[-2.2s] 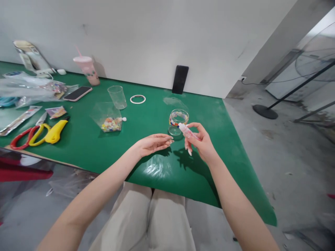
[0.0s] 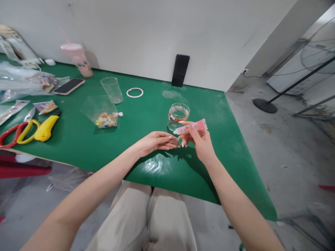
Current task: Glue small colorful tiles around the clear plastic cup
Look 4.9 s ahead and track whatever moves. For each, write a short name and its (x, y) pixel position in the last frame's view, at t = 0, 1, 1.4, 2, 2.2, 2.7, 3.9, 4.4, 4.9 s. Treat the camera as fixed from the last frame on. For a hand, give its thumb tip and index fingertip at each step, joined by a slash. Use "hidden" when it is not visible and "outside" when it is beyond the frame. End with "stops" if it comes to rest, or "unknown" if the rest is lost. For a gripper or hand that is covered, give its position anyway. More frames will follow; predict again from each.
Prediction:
pink glue tube: (191, 128) (188, 131) (187, 132) (187, 132) (187, 132) (187, 132) (187, 134) stops
left hand: (174, 138)/(176, 140) (167, 131)/(177, 135) (166, 130)/(177, 135) (166, 130)/(177, 135) (166, 130)/(177, 135) (166, 130)/(177, 135) (168, 134)/(177, 135) (172, 136)/(178, 137) (172, 137)/(178, 138)
right hand: (189, 125)/(181, 124) (178, 129)/(179, 133) (179, 130)/(179, 133) (179, 130)/(180, 133) (178, 130)/(179, 133) (179, 130)/(179, 133) (178, 131)/(179, 134) (178, 133)/(178, 135) (178, 134)/(178, 136)

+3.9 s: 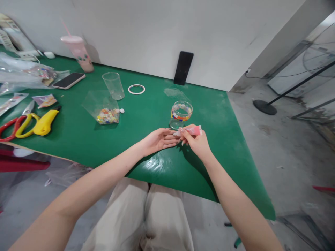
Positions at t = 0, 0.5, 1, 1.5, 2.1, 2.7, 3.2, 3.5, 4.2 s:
pink glue tube: (189, 132) (188, 133) (188, 134) (187, 134) (187, 135) (186, 135) (186, 135) (186, 135) (204, 130)
left hand: (170, 131)/(179, 134) (174, 134)/(180, 135) (174, 135)/(180, 136) (174, 136)/(180, 136) (175, 137)/(180, 136) (175, 137)/(181, 136) (175, 137)/(180, 136) (175, 136)/(180, 136) (171, 133)/(178, 134)
right hand: (180, 129)/(181, 132) (180, 131)/(180, 133) (180, 132)/(180, 134) (179, 133)/(179, 134) (180, 134)/(178, 135) (180, 134)/(179, 134) (181, 134)/(180, 135) (181, 134)/(180, 135) (196, 128)/(196, 130)

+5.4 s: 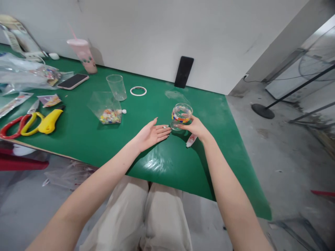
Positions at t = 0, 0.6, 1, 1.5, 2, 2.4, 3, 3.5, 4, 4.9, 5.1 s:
clear cup with colorful tile band: (181, 117) (176, 121) (174, 121) stops
left hand: (158, 119)/(168, 126) (159, 117)/(172, 123) (161, 118)/(174, 125) (161, 118)/(174, 122) stops
right hand: (176, 126)/(180, 117) (176, 127)/(181, 111) stops

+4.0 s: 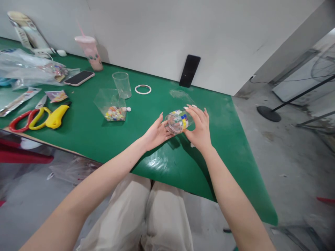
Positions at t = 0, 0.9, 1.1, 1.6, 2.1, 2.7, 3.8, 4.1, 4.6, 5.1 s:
left hand: (162, 114)/(178, 119) (162, 114)/(178, 119) (162, 114)/(177, 119) (161, 113)/(176, 118) (160, 113)/(174, 118) (160, 114)/(175, 118) (156, 112)/(171, 116) (155, 110)/(169, 116) stops
right hand: (187, 125)/(185, 110) (186, 125)/(185, 110) (186, 125)/(185, 110) (186, 125)/(186, 110) (187, 125)/(186, 110) (186, 124)/(187, 110) (189, 124)/(188, 109) (191, 123)/(191, 107) stops

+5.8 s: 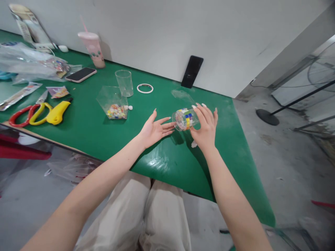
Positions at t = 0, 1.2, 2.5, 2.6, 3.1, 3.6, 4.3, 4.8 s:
clear cup with colorful tile band: (186, 119) (173, 130) (171, 131) (171, 131) (171, 130) (177, 126) (177, 123) (180, 122)
left hand: (157, 109)/(170, 119) (168, 114)/(172, 109) (167, 118)/(170, 112) (167, 119)/(170, 112) (159, 109)/(167, 109) (155, 108)/(156, 110) (155, 106)/(158, 113) (161, 111)/(161, 116)
right hand: (193, 123)/(193, 108) (173, 133)/(169, 135) (170, 131)/(167, 137) (170, 131)/(167, 138) (171, 130)/(167, 137) (178, 127)/(173, 129) (170, 132)/(177, 122) (174, 132)/(181, 120)

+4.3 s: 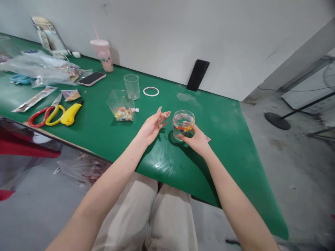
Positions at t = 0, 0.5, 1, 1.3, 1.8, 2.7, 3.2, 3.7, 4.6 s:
left hand: (162, 109)/(165, 116) (167, 114)/(167, 118) (167, 113)/(167, 120) (166, 112)/(164, 120) (166, 112)/(164, 122) (157, 108)/(159, 117) (152, 113)/(152, 126) (95, 187)/(96, 163) (157, 144)/(180, 135)
right hand: (176, 135)/(183, 124) (180, 135)/(186, 123) (185, 140)/(192, 119) (190, 139)/(198, 117) (197, 132)/(207, 113) (202, 128)/(215, 110) (216, 117)/(227, 109) (224, 114)/(233, 107) (163, 183)/(155, 159)

